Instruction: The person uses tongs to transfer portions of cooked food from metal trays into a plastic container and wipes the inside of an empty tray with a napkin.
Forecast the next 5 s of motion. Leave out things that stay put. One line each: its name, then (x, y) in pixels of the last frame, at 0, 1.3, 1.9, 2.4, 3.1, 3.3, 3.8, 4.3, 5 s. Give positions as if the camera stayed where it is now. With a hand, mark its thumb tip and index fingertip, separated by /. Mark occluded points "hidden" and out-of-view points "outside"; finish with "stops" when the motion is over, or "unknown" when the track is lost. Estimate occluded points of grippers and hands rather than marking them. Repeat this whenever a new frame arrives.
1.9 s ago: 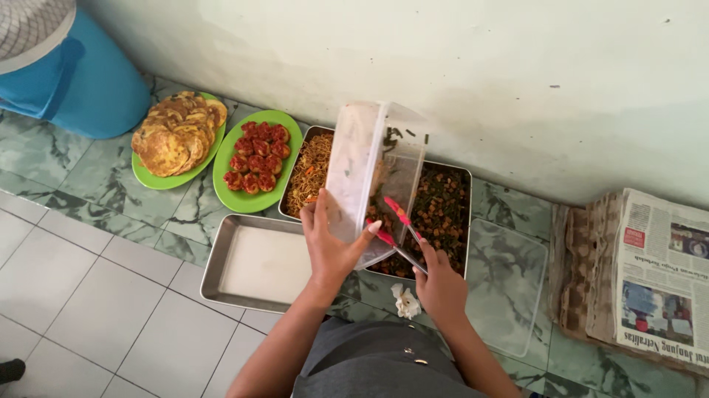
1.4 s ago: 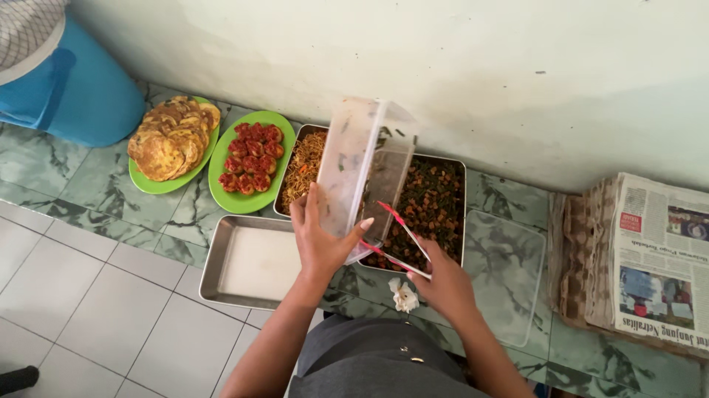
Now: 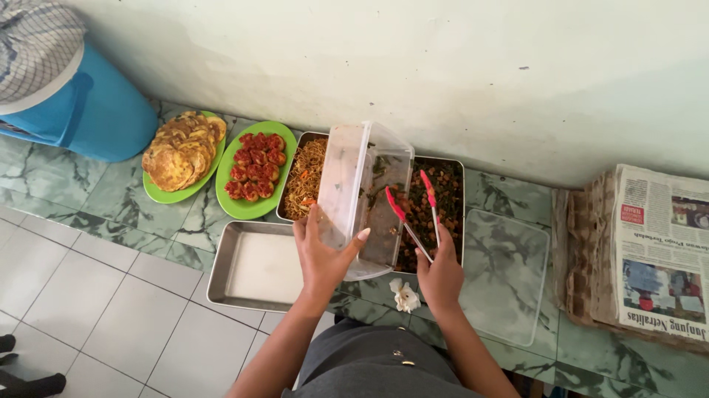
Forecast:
red-tipped metal tongs: (421, 217) (406, 205) (403, 208) (389, 208) (388, 205) (389, 200) (400, 204) (413, 209) (426, 193)
left hand: (366, 234)/(313, 206) (377, 236)/(320, 202) (366, 231)/(308, 201) (379, 239)/(321, 204) (374, 238)/(318, 201) (382, 242)/(324, 204) (372, 236)/(317, 200) (372, 225)/(317, 192) (355, 213)/(307, 187)
right hand: (417, 250)/(441, 226) (409, 236)/(425, 210) (402, 246)/(427, 219) (386, 234)/(401, 213) (384, 235)/(401, 218) (383, 231)/(394, 209) (397, 238)/(410, 221) (415, 244)/(432, 223) (429, 227)/(443, 207)

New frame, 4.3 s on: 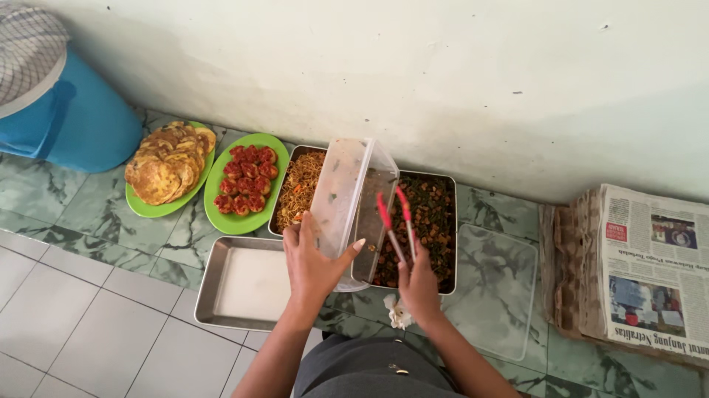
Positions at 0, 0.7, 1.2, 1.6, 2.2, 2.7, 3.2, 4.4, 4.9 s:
clear plastic container: (351, 211) (344, 210) (352, 230) (363, 216) (385, 212) (384, 208) (378, 216) (383, 210) (384, 202)
red-tipped metal tongs: (399, 227) (412, 211) (403, 177) (403, 182) (373, 200) (389, 229) (418, 165) (439, 198) (420, 228)
left hand: (359, 246)/(303, 213) (341, 234)/(292, 206) (324, 210)/(314, 203) (326, 206)/(317, 184) (333, 208)/(336, 180) (339, 211)/(335, 178) (336, 203)/(329, 189) (352, 214)/(331, 185) (348, 215)/(330, 181)
right hand: (400, 262)/(417, 241) (414, 246)/(428, 225) (428, 207)/(426, 179) (427, 212)/(424, 184) (406, 219)/(389, 196) (422, 235)/(405, 214) (450, 197)/(444, 167) (452, 219)/(455, 200) (449, 238)/(440, 216)

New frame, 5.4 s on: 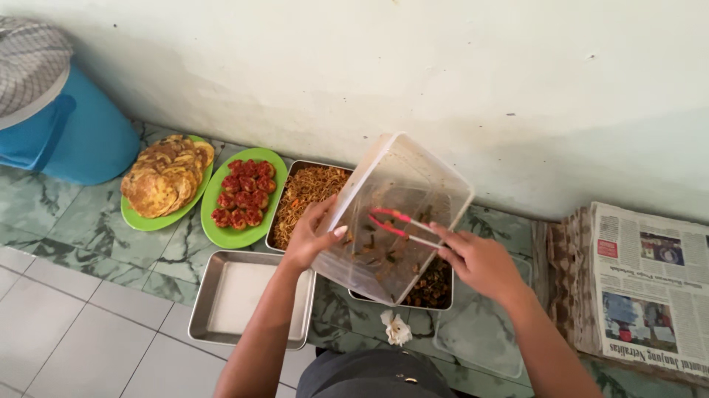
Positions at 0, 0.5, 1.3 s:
red-tipped metal tongs: (405, 228) (389, 234) (416, 245)
right hand: (440, 253)/(429, 225) (425, 257)/(411, 230) (447, 257)/(434, 233)

